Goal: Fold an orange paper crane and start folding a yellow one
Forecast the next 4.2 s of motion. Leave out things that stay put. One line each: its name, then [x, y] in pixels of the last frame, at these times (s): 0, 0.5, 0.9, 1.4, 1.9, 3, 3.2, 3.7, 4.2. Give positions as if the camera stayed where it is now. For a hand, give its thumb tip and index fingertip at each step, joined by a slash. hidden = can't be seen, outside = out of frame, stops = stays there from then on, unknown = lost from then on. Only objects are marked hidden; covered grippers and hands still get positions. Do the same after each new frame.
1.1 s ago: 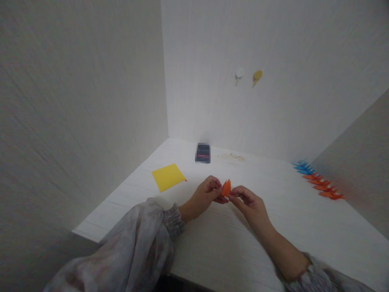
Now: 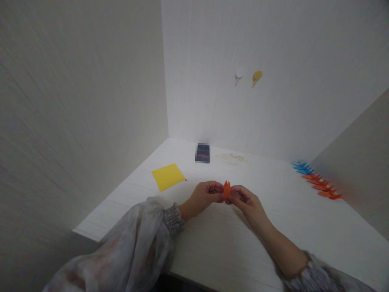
left hand: [228, 196]/[228, 191] [227, 195]/[226, 192] [227, 196]/[226, 194] [227, 198]/[224, 194] [228, 197]/[220, 190] [228, 198]/[217, 187] [228, 199]/[216, 187] [226, 195]/[218, 188] [228, 196]/[224, 192]
right hand: [230, 197]/[228, 192] [231, 196]/[229, 194] [232, 198]/[232, 197] [231, 198]/[229, 196] [229, 196]/[228, 195] [228, 199]/[227, 199] [228, 200]/[227, 200] [228, 197]/[227, 195] [229, 196]/[227, 193]

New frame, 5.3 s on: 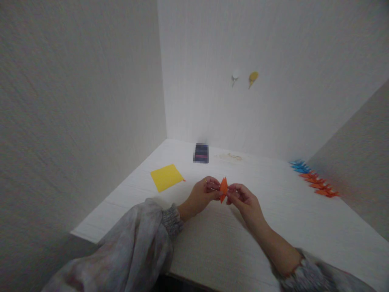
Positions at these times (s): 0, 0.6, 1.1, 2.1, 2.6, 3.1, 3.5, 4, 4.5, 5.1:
orange paper crane: [224, 189] [224, 191] [224, 192] [226, 194] [224, 194] [224, 194] [225, 197] [225, 198] [225, 196] [225, 191]
left hand: [225, 194]/[219, 186] [225, 196]/[220, 186] [226, 197]/[223, 190] [225, 197]/[225, 194] [225, 196]/[218, 188] [226, 194]/[217, 186] [227, 196]/[214, 186] [226, 198]/[215, 187] [227, 195]/[214, 185] [225, 192]/[224, 190]
right hand: [228, 194]/[229, 188] [227, 195]/[227, 189] [228, 196]/[228, 192] [229, 197]/[227, 195] [227, 196]/[229, 192] [227, 195]/[225, 193] [227, 198]/[227, 198] [228, 198]/[230, 187] [229, 197]/[232, 185] [227, 196]/[229, 189]

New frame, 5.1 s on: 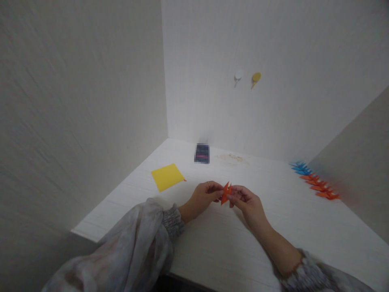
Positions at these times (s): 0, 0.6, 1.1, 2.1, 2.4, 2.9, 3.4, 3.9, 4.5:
left hand: [226, 193]/[224, 191] [227, 195]/[226, 189] [224, 194]/[222, 190] [226, 192]/[222, 203] [225, 191]/[222, 202] [225, 191]/[223, 198] [229, 205]/[223, 188] [228, 203]/[222, 188] [229, 202]/[223, 187]

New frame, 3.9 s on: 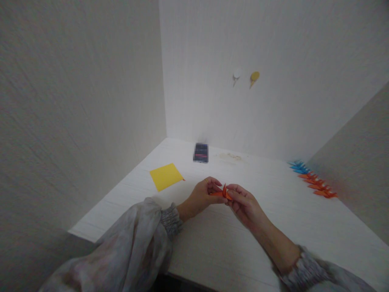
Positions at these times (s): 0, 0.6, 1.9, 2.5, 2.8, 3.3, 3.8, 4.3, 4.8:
left hand: [227, 202]/[220, 186] [228, 200]/[221, 186] [225, 193]/[223, 189] [222, 188]/[220, 185] [222, 189]/[221, 186] [220, 191]/[226, 187] [226, 194]/[228, 187] [223, 191]/[224, 191] [225, 198]/[225, 196]
right hand: [230, 192]/[229, 188] [227, 194]/[223, 188] [230, 191]/[224, 190] [224, 197]/[223, 190] [225, 198]/[224, 188] [228, 194]/[225, 189] [231, 196]/[226, 191] [232, 189]/[229, 185] [230, 192]/[226, 187]

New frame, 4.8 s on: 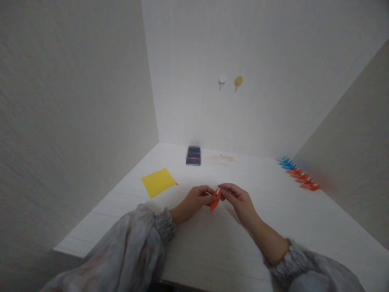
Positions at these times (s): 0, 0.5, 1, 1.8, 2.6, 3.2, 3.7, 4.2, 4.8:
left hand: [218, 198]/[218, 196] [219, 199]/[218, 198] [218, 199]/[217, 199] [218, 199]/[217, 198] [213, 189]/[210, 183] [216, 196]/[212, 184] [217, 195]/[214, 195] [219, 199]/[220, 199] [219, 198]/[218, 199]

